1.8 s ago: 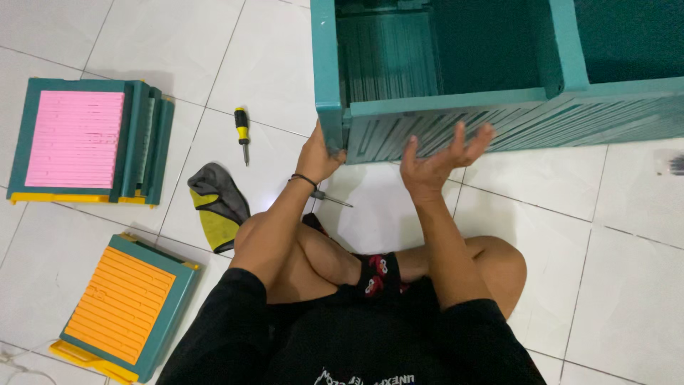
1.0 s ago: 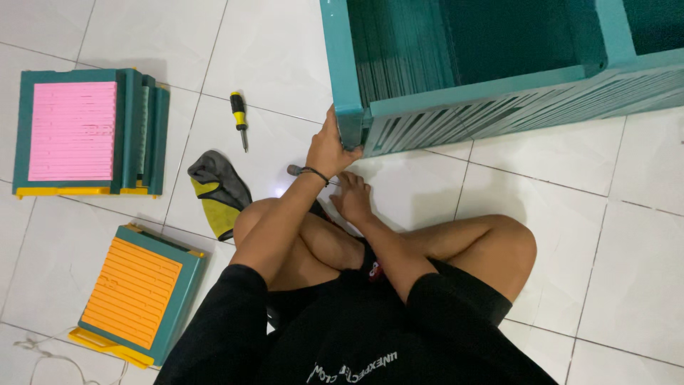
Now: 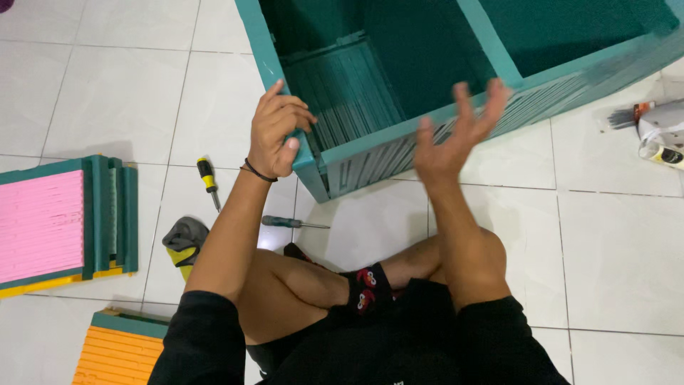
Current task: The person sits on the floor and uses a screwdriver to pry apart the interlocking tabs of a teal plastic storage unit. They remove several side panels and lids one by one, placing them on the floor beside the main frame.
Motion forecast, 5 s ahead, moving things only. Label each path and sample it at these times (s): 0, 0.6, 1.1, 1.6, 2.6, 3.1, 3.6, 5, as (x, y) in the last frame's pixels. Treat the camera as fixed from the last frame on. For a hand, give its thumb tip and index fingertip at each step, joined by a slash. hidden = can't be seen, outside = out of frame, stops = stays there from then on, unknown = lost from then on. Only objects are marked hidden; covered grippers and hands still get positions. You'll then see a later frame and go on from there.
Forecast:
teal plastic storage unit: (454, 75) (436, 95) (416, 104) (432, 99) (471, 75) (481, 80) (472, 48) (544, 197)
ribbed teal side panel: hidden hidden hidden hidden hidden hidden outside (657, 218)
left hand: (297, 134)/(305, 135) (303, 172)/(296, 167) (286, 172)/(278, 167) (338, 174)/(315, 122) (355, 193)/(313, 160) (294, 120)/(283, 97) outside (382, 224)/(370, 179)
right hand: (423, 119)/(456, 86) (363, 143)/(369, 148) (364, 143)/(368, 149) (367, 169)/(374, 152) (440, 159)/(469, 135) (499, 189)/(549, 172) (444, 159)/(531, 138) outside

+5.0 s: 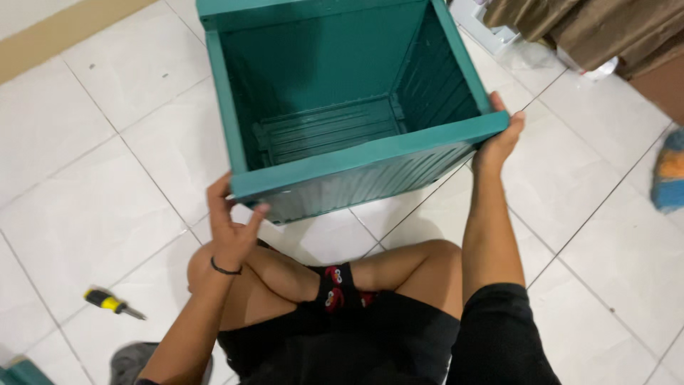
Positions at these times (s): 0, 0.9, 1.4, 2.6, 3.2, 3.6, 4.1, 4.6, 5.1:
teal plastic storage unit: (342, 102) (383, 84) (397, 97) (374, 122) (374, 122) (374, 122) (380, 110) stops
screwdriver with grey and teal handle: hidden hidden hidden hidden (300, 198) (470, 243) (466, 228) (453, 213) (452, 205)
ribbed teal side panel: (436, 75) (357, 127) (393, 136) (410, 149) (410, 149) (410, 149) (413, 144) (409, 142) (408, 138)
left hand: (268, 205)/(232, 176) (410, 171)/(413, 144) (459, 178)/(454, 151) (207, 274)/(203, 258) (310, 206)/(307, 189) (465, 182)/(485, 142) (469, 173)/(481, 152) stops
right hand: (523, 114)/(494, 95) (411, 171)/(496, 149) (478, 169)/(525, 141) (373, 198)/(404, 186) (313, 219)/(323, 191) (446, 249)/(471, 233) (443, 236)/(462, 223) (424, 218)/(451, 209) (424, 209)/(451, 202)

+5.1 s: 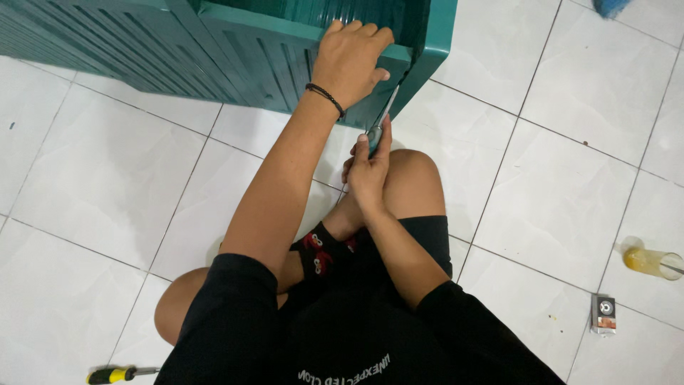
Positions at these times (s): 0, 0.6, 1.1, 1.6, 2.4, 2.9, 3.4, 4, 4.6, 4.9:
teal plastic storage unit: (246, 51) (247, 53) (242, 58) (238, 57) (249, 55) (238, 50) (257, 58) (261, 36) (237, 14) (252, 33)
screwdriver with grey and teal handle: (379, 123) (401, 124) (397, 117) (369, 133) (376, 139) (360, 151) (372, 146) (393, 160) (388, 151) (378, 146)
ribbed teal side panel: (305, 70) (305, 69) (300, 70) (298, 67) (297, 68) (285, 75) (286, 82) (289, 70) (280, 82) (251, 95)
left hand: (386, 74)/(387, 43) (383, 76)/(382, 46) (378, 72)/(376, 42) (373, 62)/(369, 31) (369, 76)/(366, 47) (367, 88)/(356, 51) (363, 94)/(343, 63) (385, 81)/(363, 34) (380, 104)/(367, 73) (367, 138)/(329, 111)
right hand: (362, 137)/(387, 116) (391, 138)/(402, 110) (393, 126)/(392, 103) (360, 141)/(373, 125) (372, 150)/(375, 131) (354, 161)/(363, 143) (370, 154)/(368, 139) (379, 166)/(386, 159) (378, 156)/(389, 146) (375, 155)/(383, 143)

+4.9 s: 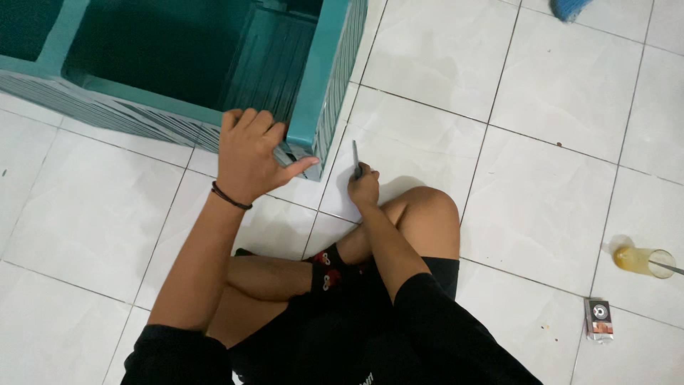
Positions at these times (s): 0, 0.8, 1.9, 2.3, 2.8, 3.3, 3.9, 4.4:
teal plastic storage unit: (192, 75) (182, 65) (204, 92) (190, 80) (190, 80) (184, 77) (219, 84) (189, 84)
screwdriver with grey and teal handle: (357, 167) (337, 182) (331, 193) (352, 171) (232, 228) stops
ribbed teal side panel: (203, 128) (203, 133) (206, 151) (206, 151) (206, 151) (233, 144) (241, 155) (229, 150)
left hand: (317, 162)/(280, 139) (325, 151)/(308, 129) (290, 179)/(229, 140) (204, 144)/(142, 101) (62, 89)/(34, 63) (85, 45)/(75, 36) (83, 46)/(79, 55) (83, 56)/(69, 35)
right hand: (354, 176)/(361, 164) (345, 151)/(339, 161) (349, 154)/(348, 154) (364, 159)/(370, 153) (395, 149)/(420, 137) (123, 121)/(126, 84) (137, 132)/(149, 112) (137, 150)/(125, 115)

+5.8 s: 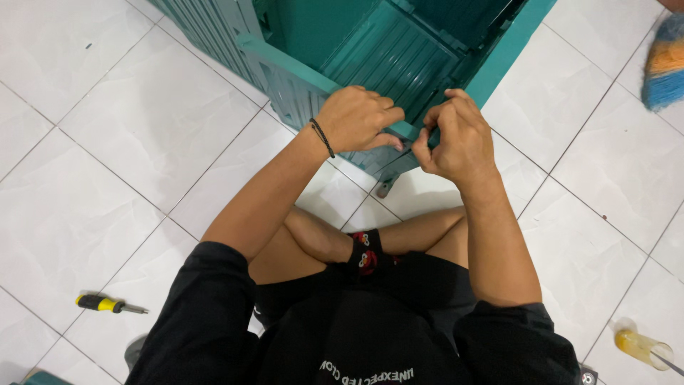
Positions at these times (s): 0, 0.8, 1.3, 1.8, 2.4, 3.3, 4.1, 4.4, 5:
teal plastic storage unit: (358, 64) (359, 77) (360, 77) (345, 78) (352, 89) (345, 89) (321, 61) (294, 30) (342, 48)
screwdriver with grey and teal handle: (387, 186) (387, 186) (396, 183) (391, 219) (387, 204) (388, 185) (397, 167) (424, 169) (457, 170)
ribbed teal side panel: (326, 107) (328, 111) (333, 103) (334, 104) (336, 107) (335, 106) (338, 104) (345, 101) (354, 95)
left hand: (399, 151)/(388, 121) (403, 150)/(387, 122) (394, 148)/(400, 112) (403, 153)/(400, 117) (406, 154)/(398, 119) (393, 139)/(390, 113) (407, 122)/(404, 96) (416, 120)/(412, 96) (425, 116)/(416, 87)
right hand: (428, 127)/(432, 123) (423, 125)/(432, 118) (388, 186)/(415, 183) (388, 233)/(390, 225) (383, 217)/(384, 212) (388, 195)/(384, 180) (396, 172)/(396, 161) (419, 172)/(423, 162) (448, 167)/(442, 150)

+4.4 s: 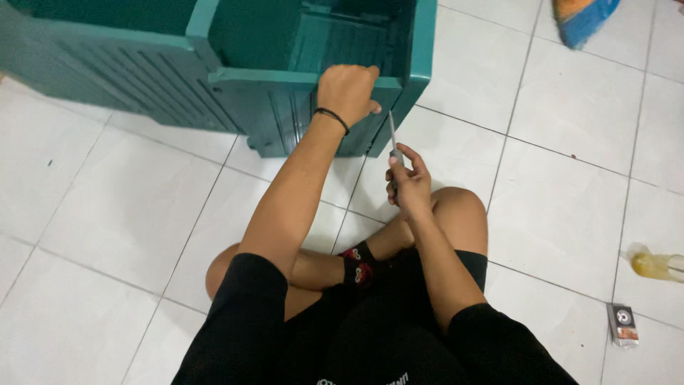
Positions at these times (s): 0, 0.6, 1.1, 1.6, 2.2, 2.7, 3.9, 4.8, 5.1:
teal plastic storage unit: (235, 64) (280, 66) (267, 68) (265, 69) (270, 66) (261, 64) (259, 61) (263, 67) (264, 61)
screwdriver with grey and teal handle: (395, 153) (415, 145) (394, 136) (395, 134) (425, 130) (391, 131) (413, 123) (438, 111) (415, 115)
ribbed teal side panel: (308, 112) (321, 104) (320, 101) stops
left hand: (377, 109)/(365, 88) (384, 102)/(367, 79) (385, 98)/(372, 76) (385, 98)/(370, 77) (383, 99)/(371, 75) (383, 95)/(370, 75) (394, 95)/(378, 72) (384, 95)/(382, 60) (387, 92)/(376, 68)
right hand: (395, 157)/(398, 146) (421, 144)/(412, 129) (393, 144)/(398, 125) (392, 141)/(403, 121) (426, 135)/(418, 116) (385, 133)/(398, 111) (409, 125)/(415, 99) (431, 107)/(423, 85) (410, 114)/(413, 89)

